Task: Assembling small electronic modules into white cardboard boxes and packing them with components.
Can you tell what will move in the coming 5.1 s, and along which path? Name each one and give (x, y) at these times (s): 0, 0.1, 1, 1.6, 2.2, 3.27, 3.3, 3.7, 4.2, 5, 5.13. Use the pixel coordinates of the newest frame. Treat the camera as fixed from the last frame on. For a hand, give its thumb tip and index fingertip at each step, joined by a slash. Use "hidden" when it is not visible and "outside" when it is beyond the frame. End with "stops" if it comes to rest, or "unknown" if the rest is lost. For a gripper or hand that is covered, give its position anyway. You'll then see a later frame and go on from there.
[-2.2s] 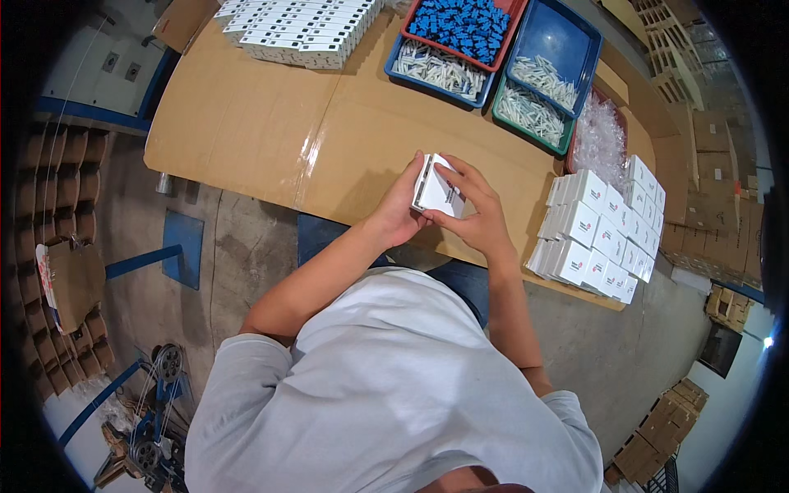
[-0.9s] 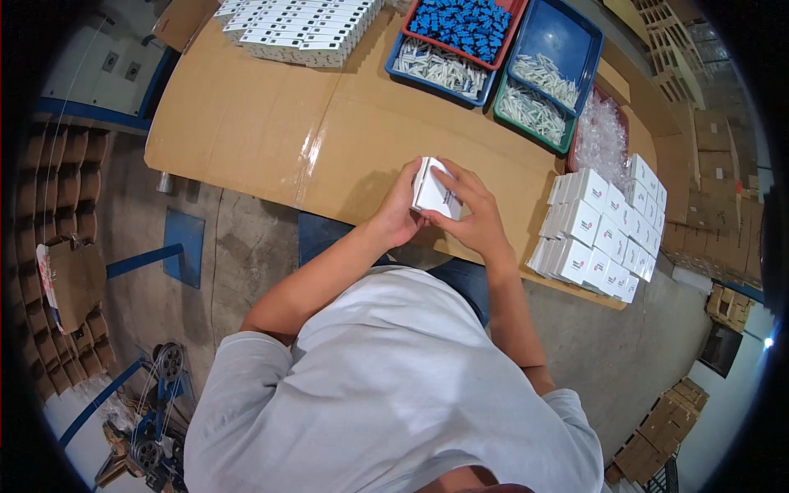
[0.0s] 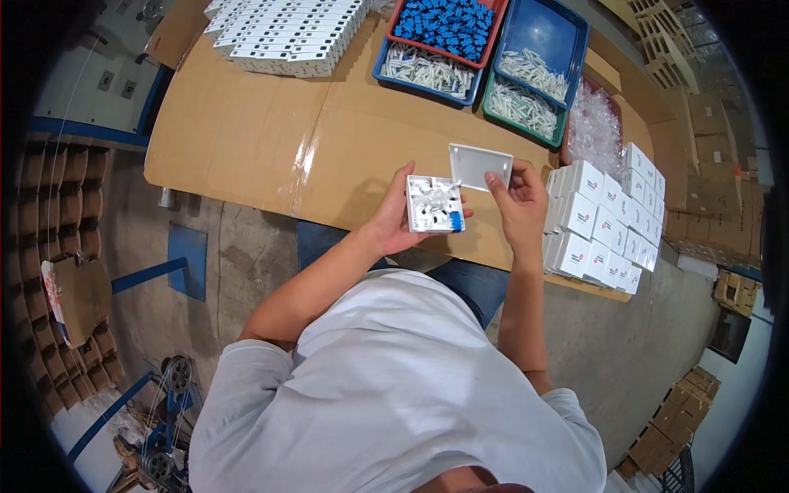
white plastic module base with blue connector: (435, 205) (434, 206) (433, 199) (427, 200) (421, 199) (412, 205) (412, 204) (420, 201) (421, 196) (419, 201) (418, 203)
white plastic module lid with logo: (480, 168) (476, 168) (435, 173) (428, 175) (422, 183) (413, 184) (413, 182) (419, 174) (426, 170) (418, 181) (417, 181)
left hand: (409, 160)/(456, 181) (410, 161)/(457, 184) (405, 156)/(452, 171) (399, 162)/(443, 172) (401, 166)/(436, 171) (390, 161)/(435, 171) (389, 160)/(435, 170) (387, 154)/(436, 162) (388, 158)/(435, 166) (388, 163)/(429, 171) (387, 162)/(428, 170)
right hand: (490, 178)/(496, 160) (490, 175)/(493, 159) (455, 182)/(448, 167) (444, 176)/(433, 167) (433, 186)/(421, 174) (429, 201)/(419, 186) (429, 201)/(419, 186) (440, 195)/(430, 175) (446, 184)/(437, 170) (437, 196)/(426, 179) (435, 194)/(423, 178)

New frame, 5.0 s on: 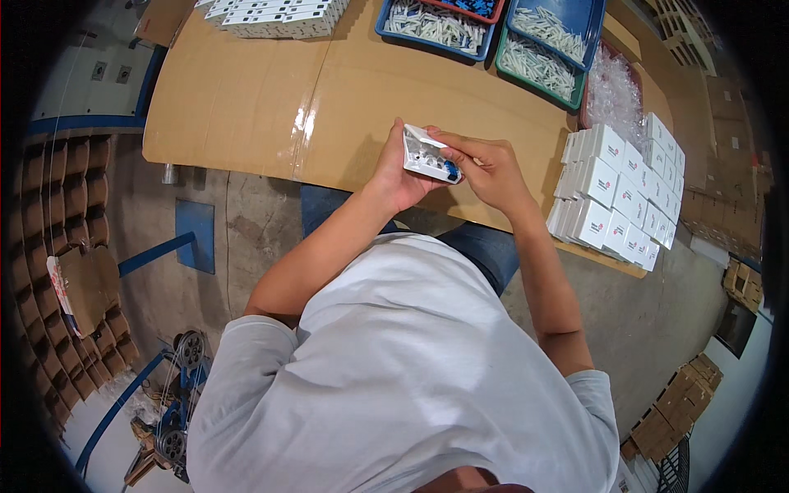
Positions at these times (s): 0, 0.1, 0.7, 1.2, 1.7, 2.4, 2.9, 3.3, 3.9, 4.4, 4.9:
white plastic module base with blue connector: (429, 160) (428, 162) (420, 161) (428, 155) (427, 154) (423, 160) (419, 156) (437, 147) (460, 164) (472, 145) (473, 150)
white plastic module lid with logo: (427, 137) (426, 138) (417, 139) (426, 129) (425, 127) (419, 139) (422, 139) (439, 154) (461, 177) (469, 151) (470, 160)
left hand: (394, 119)/(439, 128) (393, 119)/(438, 127) (387, 124)/(434, 127) (389, 116)/(442, 127) (394, 115)/(440, 123) (385, 123)/(437, 130) (397, 107)/(441, 112) (422, 132)/(454, 106) (471, 175)/(481, 144) (449, 148)/(451, 127) (459, 154)/(446, 95)
right hand: (447, 154)/(436, 135) (446, 152)/(432, 134) (434, 153)/(423, 139) (447, 140)/(438, 129) (449, 134)/(435, 122) (437, 152)/(427, 138) (441, 164)/(427, 142) (469, 147)/(470, 123) (481, 171)/(485, 148) (506, 145)/(508, 115) (476, 174)/(488, 144)

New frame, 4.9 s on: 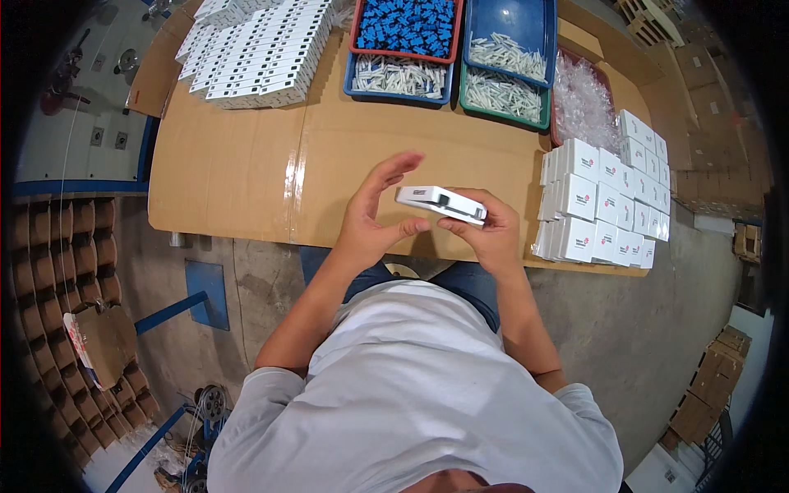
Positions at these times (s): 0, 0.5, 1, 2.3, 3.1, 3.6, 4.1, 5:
white plastic module base with blue connector: (441, 200) (441, 211) (444, 224) (433, 210) (439, 186) (465, 189) (425, 191) outside
white plastic module lid with logo: (440, 210) (440, 222) (444, 234) (431, 222) (439, 193) (471, 181) (425, 184) outside
left hand: (426, 209)/(406, 155) (427, 231)/(429, 198) (428, 243)/(428, 212) (416, 221)/(416, 196) (419, 201)/(414, 180) (385, 191)/(387, 165) (282, 167)/(272, 158) (305, 168)/(282, 160)
right hand: (447, 222)/(454, 191) (444, 232)/(446, 204) (443, 246)/(448, 214) (440, 232)/(441, 209) (461, 188)/(471, 165) (460, 194)/(460, 184) (431, 186)/(436, 175) outside

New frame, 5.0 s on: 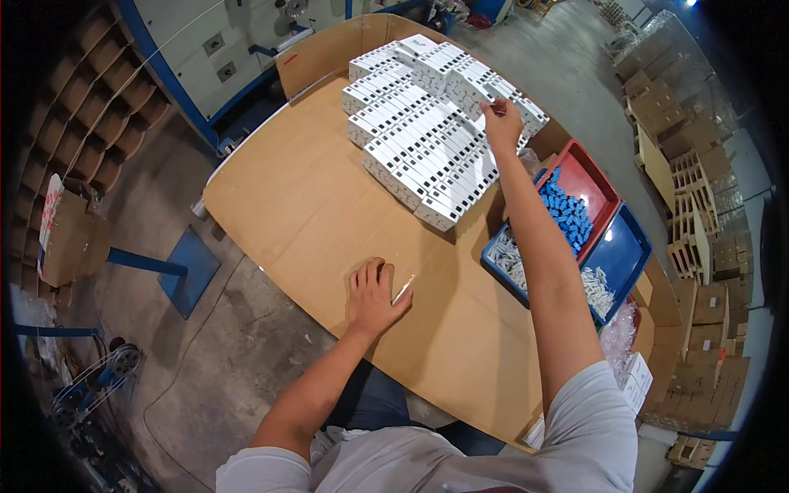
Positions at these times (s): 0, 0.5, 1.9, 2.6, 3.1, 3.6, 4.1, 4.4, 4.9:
white plastic module base: hidden hidden hidden hidden hidden (590, 460) (590, 460) (587, 461) (587, 477)
white plastic module lid with logo: hidden hidden hidden hidden hidden (594, 459) (594, 459) (591, 459) (590, 476)
left hand: (407, 291)/(390, 268) (409, 295)/(391, 271) (405, 291)/(388, 268) (383, 282)/(380, 267) (413, 367)/(419, 359) (409, 359)/(418, 347) (420, 368)/(431, 356) (420, 372)/(432, 359) (421, 360)/(429, 348)
right hand: (481, 102)/(493, 103) (470, 96)/(480, 98) (465, 336)/(463, 333) (454, 385)/(455, 379) (456, 384)/(456, 375) (539, 430)/(547, 424) (581, 444)/(569, 452) (580, 452)/(572, 454) (581, 472)/(580, 464)

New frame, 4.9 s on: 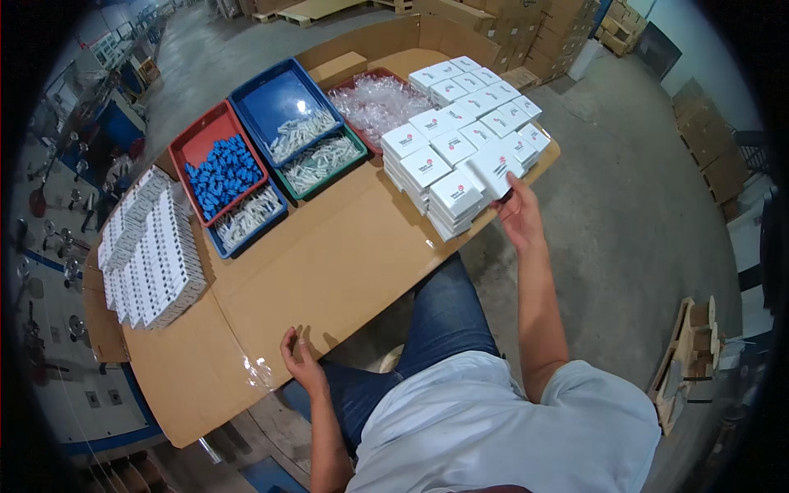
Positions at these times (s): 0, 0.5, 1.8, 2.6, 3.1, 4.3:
white plastic module base: (496, 173) (340, 290) (299, 339) (307, 334) (305, 333) (313, 331)
white plastic module lid with logo: (496, 168) (345, 287) (302, 338) (309, 331) (306, 330) (317, 330)
left hand: (300, 340)/(292, 329) (320, 280)/(349, 253) (312, 313)/(334, 296) (315, 312)/(335, 298) (311, 312)/(334, 297) (325, 334)/(292, 295)
right hand: (515, 172)/(506, 171) (386, 253)/(372, 264) (336, 355)/(311, 302) (343, 341)/(317, 299) (341, 332)/(315, 296) (338, 328)/(317, 293)

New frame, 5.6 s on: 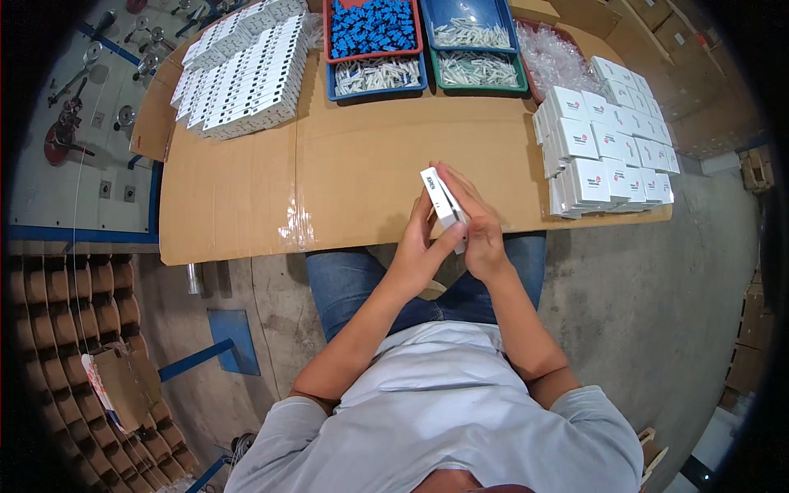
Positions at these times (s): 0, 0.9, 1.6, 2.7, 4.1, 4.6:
white plastic module base: (439, 205) (424, 223) (425, 227) (433, 215) (396, 194) (400, 170)
white plastic module lid with logo: (451, 202) (438, 217) (434, 207) (443, 216) (465, 180) (459, 162)
left hand: (438, 211)/(440, 188) (406, 196)/(442, 196) (410, 194)/(440, 198) (423, 201)/(450, 204) (382, 184)/(387, 185) (418, 194)/(377, 161)
right hand: (461, 220)/(445, 170) (433, 247)/(436, 192) (439, 227)/(431, 192) (419, 255)/(432, 189) (484, 170)/(479, 160) (450, 185)/(459, 167)

